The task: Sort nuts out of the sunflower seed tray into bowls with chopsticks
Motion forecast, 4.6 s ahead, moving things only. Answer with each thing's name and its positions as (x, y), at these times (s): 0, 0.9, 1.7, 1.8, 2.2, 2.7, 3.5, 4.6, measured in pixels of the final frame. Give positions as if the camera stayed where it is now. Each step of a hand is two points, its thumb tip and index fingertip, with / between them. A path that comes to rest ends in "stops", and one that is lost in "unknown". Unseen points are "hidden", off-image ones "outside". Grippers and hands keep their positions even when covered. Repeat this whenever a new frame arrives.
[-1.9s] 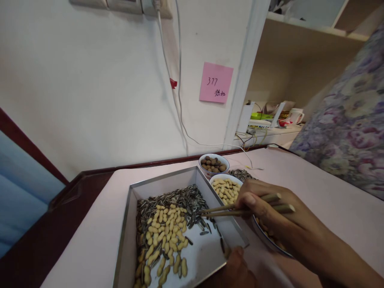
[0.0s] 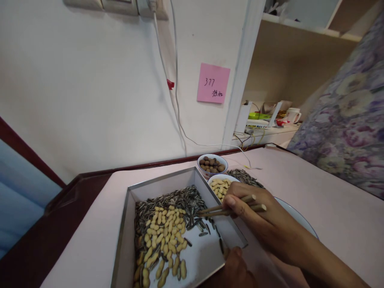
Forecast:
pair of wooden chopsticks: (229, 209) (303, 182) (227, 214) (228, 214) (269, 197) (306, 179) (240, 212) (227, 207)
left hand: (251, 279)/(243, 270) (254, 264)/(243, 268) (249, 280)/(241, 271) (246, 276)/(241, 272) (245, 270)/(240, 269) (255, 265)/(243, 269) (249, 273)/(244, 274) (255, 278)/(253, 262)
right hand: (223, 192)/(236, 216) (312, 168)/(287, 181) (222, 197)/(236, 221) (222, 195)/(238, 219) (277, 182)/(261, 199) (313, 166)/(286, 173) (232, 196)/(246, 223) (219, 201)/(225, 218)

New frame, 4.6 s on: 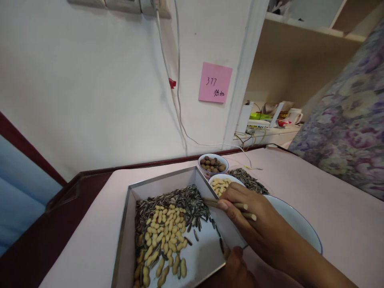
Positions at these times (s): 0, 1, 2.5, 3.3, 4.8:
pair of wooden chopsticks: (228, 206) (317, 180) (251, 205) (266, 202) (307, 171)
left hand: (255, 278)/(253, 262) (243, 269)/(241, 267) (247, 275)/(238, 272) (253, 279)/(241, 270) (249, 267)/(239, 266)
right hand: (220, 200)/(226, 218) (328, 173)/(303, 180) (249, 192)/(250, 217) (267, 191)/(253, 207) (313, 159)/(291, 169)

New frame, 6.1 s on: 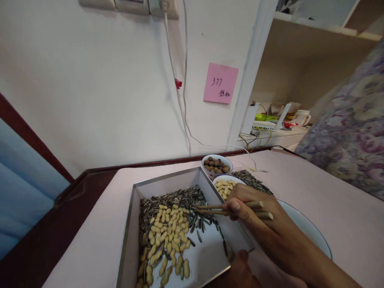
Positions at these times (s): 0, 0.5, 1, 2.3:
pair of wooden chopsticks: (231, 210) (270, 196) (300, 167) (238, 219)
right hand: (228, 195)/(236, 220) (283, 181)/(263, 197) (299, 152)/(292, 166) (232, 207)/(245, 234)

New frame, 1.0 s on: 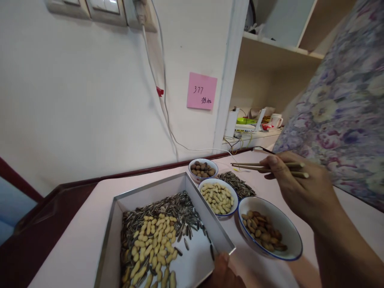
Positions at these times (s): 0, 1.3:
pair of wooden chopsticks: (269, 168) (217, 224)
left hand: (237, 277)/(228, 274) outside/(256, 283)
right hand: (266, 155)/(263, 167) (211, 212)/(224, 237)

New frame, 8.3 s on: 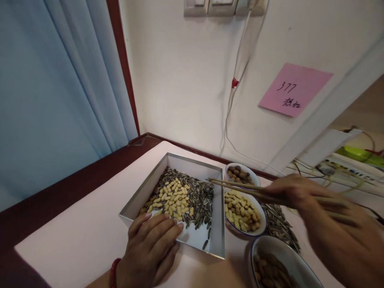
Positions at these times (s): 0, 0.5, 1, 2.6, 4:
pair of wooden chopsticks: (277, 197) (266, 199) (254, 201) (298, 233) (211, 184)

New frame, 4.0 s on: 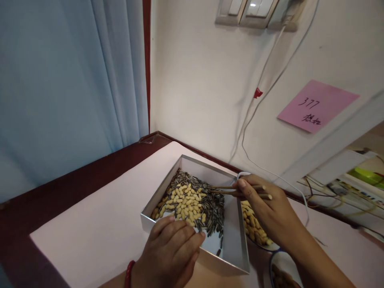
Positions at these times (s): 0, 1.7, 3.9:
pair of wooden chopsticks: (237, 191) (276, 220) hidden
left hand: (197, 244)/(206, 236) (196, 244)/(204, 236) (189, 154)/(188, 146)
right hand: (237, 180)/(236, 195) (270, 212)/(268, 231) unknown

